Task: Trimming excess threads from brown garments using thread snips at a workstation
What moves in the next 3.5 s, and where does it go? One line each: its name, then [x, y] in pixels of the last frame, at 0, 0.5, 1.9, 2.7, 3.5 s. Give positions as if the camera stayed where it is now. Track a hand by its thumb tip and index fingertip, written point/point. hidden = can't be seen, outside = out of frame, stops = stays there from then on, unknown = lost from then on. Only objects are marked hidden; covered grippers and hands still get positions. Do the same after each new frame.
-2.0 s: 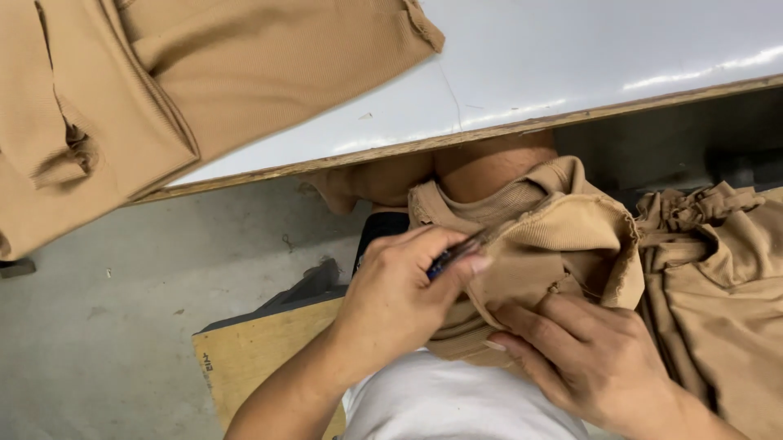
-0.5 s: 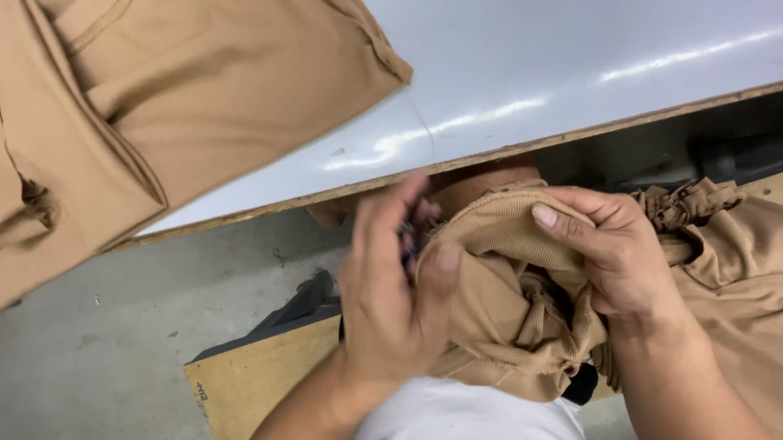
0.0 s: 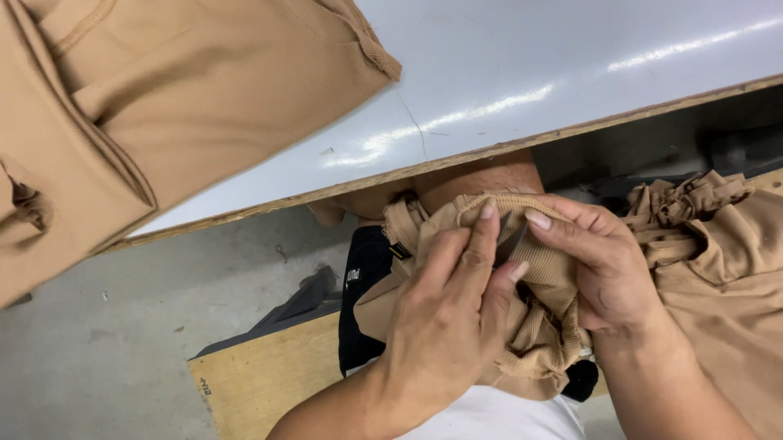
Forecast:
brown ribbed garment: [520, 306] [519, 306] [515, 317] [494, 301] [493, 330]
blue thread snips: [504, 248] [494, 243] [495, 256] [394, 291] [441, 301]
left hand: [518, 275]/[489, 208] [509, 268]/[480, 206] [511, 268]/[481, 212] [435, 288]/[414, 214] [485, 288]/[493, 308]
right hand: [534, 221]/[502, 206] [531, 229]/[498, 202] [514, 241]/[498, 227] [505, 248]/[499, 229] [469, 253]/[479, 252]

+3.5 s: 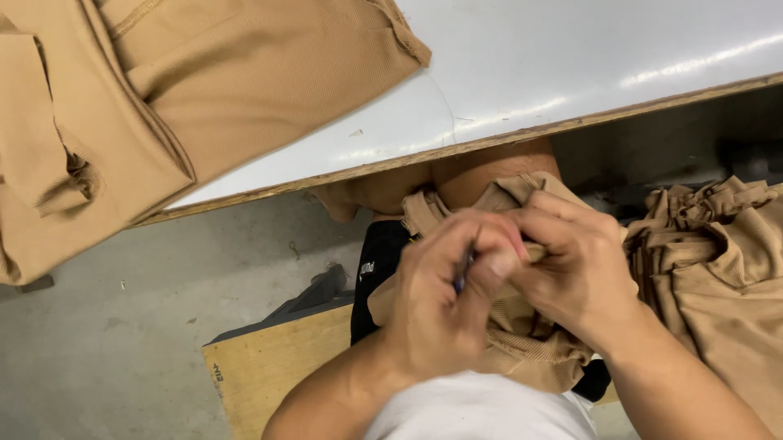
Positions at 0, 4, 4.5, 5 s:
brown ribbed garment: [511, 306] [590, 281] [539, 252] [527, 307]
blue thread snips: [464, 269] [560, 294] [518, 256] [476, 218]
bunch of loose brown thread: hidden hidden outside [737, 90]
left hand: [507, 255]/[513, 278] [577, 298]/[589, 250] [656, 297]/[715, 282] [532, 217]/[530, 226]

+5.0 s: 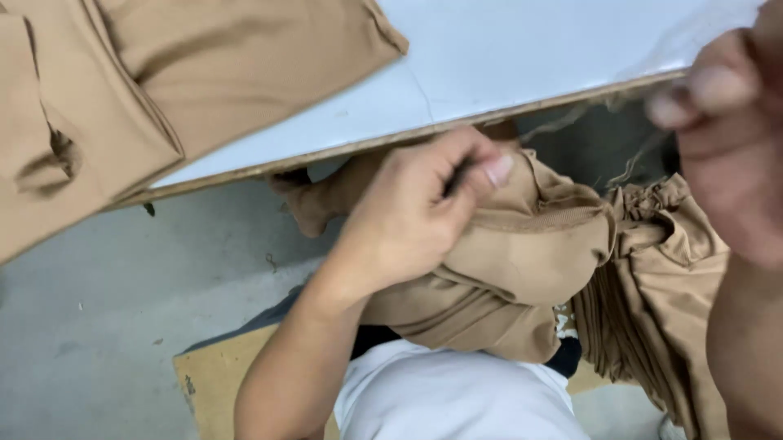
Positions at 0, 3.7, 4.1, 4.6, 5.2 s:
brown ribbed garment: [502, 257] [523, 266] [505, 269] [513, 260] [493, 264]
blue thread snips: [455, 178] hidden [587, 190] [519, 233] [494, 241]
bunch of loose brown thread: [661, 67] [710, 179] [749, 112] hidden hidden
right hand: outside outside/[767, 182] outside [601, 202]/[669, 227] [646, 131]/[649, 132]

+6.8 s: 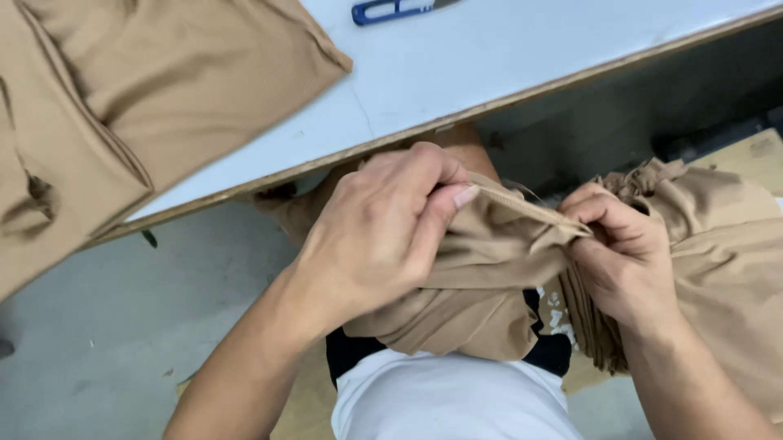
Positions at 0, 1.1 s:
brown ribbed garment: [471, 269] [432, 283]
left hand: [463, 192]/[455, 200] [472, 310]/[491, 192]
right hand: [565, 244]/[559, 231] [518, 287]/[484, 285]

